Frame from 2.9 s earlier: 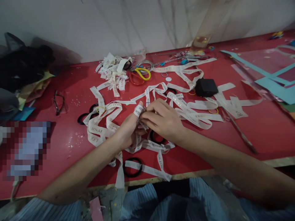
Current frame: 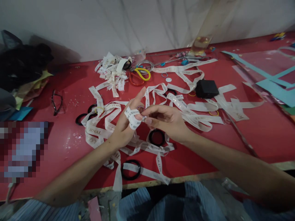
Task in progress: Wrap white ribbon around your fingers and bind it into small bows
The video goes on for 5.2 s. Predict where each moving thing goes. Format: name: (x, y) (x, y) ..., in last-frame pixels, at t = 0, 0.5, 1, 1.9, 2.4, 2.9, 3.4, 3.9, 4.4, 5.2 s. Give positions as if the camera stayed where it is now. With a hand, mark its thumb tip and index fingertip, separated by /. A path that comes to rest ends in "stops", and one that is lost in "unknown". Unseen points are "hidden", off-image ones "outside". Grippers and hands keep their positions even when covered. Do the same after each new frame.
white printed ribbon bow with purple rubber band: (133, 118) (130, 119) (133, 113) (134, 114) (134, 114) (129, 110) (134, 112) (139, 120) (136, 115) (139, 118)
right hand: (144, 120)/(142, 117) (143, 128)/(137, 124) (148, 120)/(141, 123) (146, 124)/(138, 127) (146, 126)/(140, 133) (144, 123)/(136, 126) (143, 123)/(139, 125) (141, 123)/(139, 122) (138, 123)/(140, 126) (150, 113)/(146, 111)

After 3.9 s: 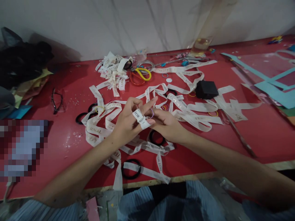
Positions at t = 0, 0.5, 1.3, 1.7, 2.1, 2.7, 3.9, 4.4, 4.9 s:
white printed ribbon bow with purple rubber band: (141, 119) (138, 114) (140, 117) (142, 120) (141, 119) (144, 115) (133, 113) (138, 115) (137, 115)
left hand: (154, 121)/(159, 99) (146, 112)/(151, 90) (151, 117)/(153, 94) (152, 122)/(158, 95) (146, 121)/(155, 97) (143, 118)/(148, 117) (140, 100)/(150, 99) (143, 108)/(153, 102) (142, 101)/(152, 100)
right hand: (143, 122)/(140, 122) (139, 123)/(141, 126) (151, 112)/(148, 110) (145, 119)/(145, 120) (144, 119)/(145, 120) (149, 114)/(149, 116) (143, 117)/(144, 113) (143, 122)/(143, 121) (144, 117)/(146, 110)

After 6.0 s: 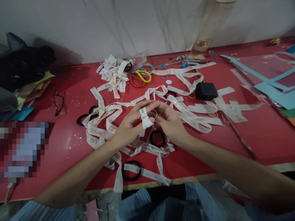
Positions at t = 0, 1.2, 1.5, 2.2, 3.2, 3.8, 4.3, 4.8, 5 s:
white printed ribbon bow with purple rubber band: (145, 119) (142, 115) (142, 114) (141, 112) (143, 114) (147, 115) (145, 110) (142, 111) (143, 111)
left hand: (153, 121)/(160, 105) (151, 116)/(151, 97) (151, 115)/(153, 98) (149, 111)/(151, 102) (142, 118)/(154, 110) (142, 117)/(149, 114) (144, 112)/(145, 108) (145, 108)/(145, 105) (147, 111)/(146, 106)
right hand: (146, 113)/(147, 110) (142, 119)/(143, 117) (142, 119)/(141, 113) (142, 123)/(143, 120) (144, 115)/(146, 114) (146, 111)/(149, 113) (147, 110)/(152, 111) (143, 119)/(141, 114) (144, 118)/(144, 113)

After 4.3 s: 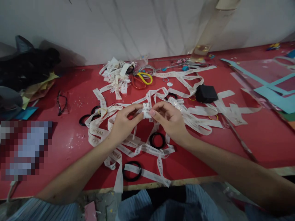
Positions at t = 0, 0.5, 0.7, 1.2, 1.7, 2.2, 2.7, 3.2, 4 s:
left hand: (146, 113)/(146, 109) (146, 109)/(147, 106) (148, 112)/(148, 108) (148, 113)/(148, 108) (150, 119)/(146, 112) (147, 114)/(144, 110) (145, 111)/(144, 104) (151, 117)/(153, 107) (146, 114)/(147, 101)
right hand: (149, 111)/(153, 113) (144, 120)/(143, 115) (145, 118)/(145, 114) (147, 117)/(149, 113) (150, 118)/(151, 115) (147, 119)/(146, 116) (147, 118)/(146, 116) (150, 120)/(149, 123) (147, 119)/(142, 117)

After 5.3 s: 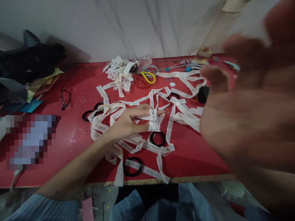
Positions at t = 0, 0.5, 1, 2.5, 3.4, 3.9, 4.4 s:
white printed ribbon bow with purple rubber band: (153, 120) (157, 119) (149, 118) (146, 116) (150, 116) (151, 117) (152, 113)
left hand: (155, 130)/(164, 110) (157, 126)/(163, 111) (153, 125)/(159, 107) (150, 121)/(154, 103) (148, 119)/(150, 118) (150, 120)/(148, 119) (147, 115)/(149, 115)

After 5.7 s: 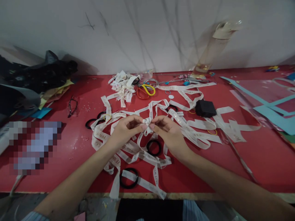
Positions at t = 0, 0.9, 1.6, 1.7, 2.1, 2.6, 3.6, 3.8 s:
left hand: (149, 128)/(144, 124) (147, 125)/(143, 121) (146, 124)/(144, 122) (146, 125)/(146, 123) (145, 124)/(144, 122) (148, 126)/(150, 121) stops
right hand: (150, 124)/(152, 122) (148, 126)/(151, 120) (148, 127)/(146, 129) (148, 127)/(146, 129) (147, 128)/(148, 129) (148, 127)/(148, 128) (148, 126)/(147, 128) (150, 124)/(149, 126)

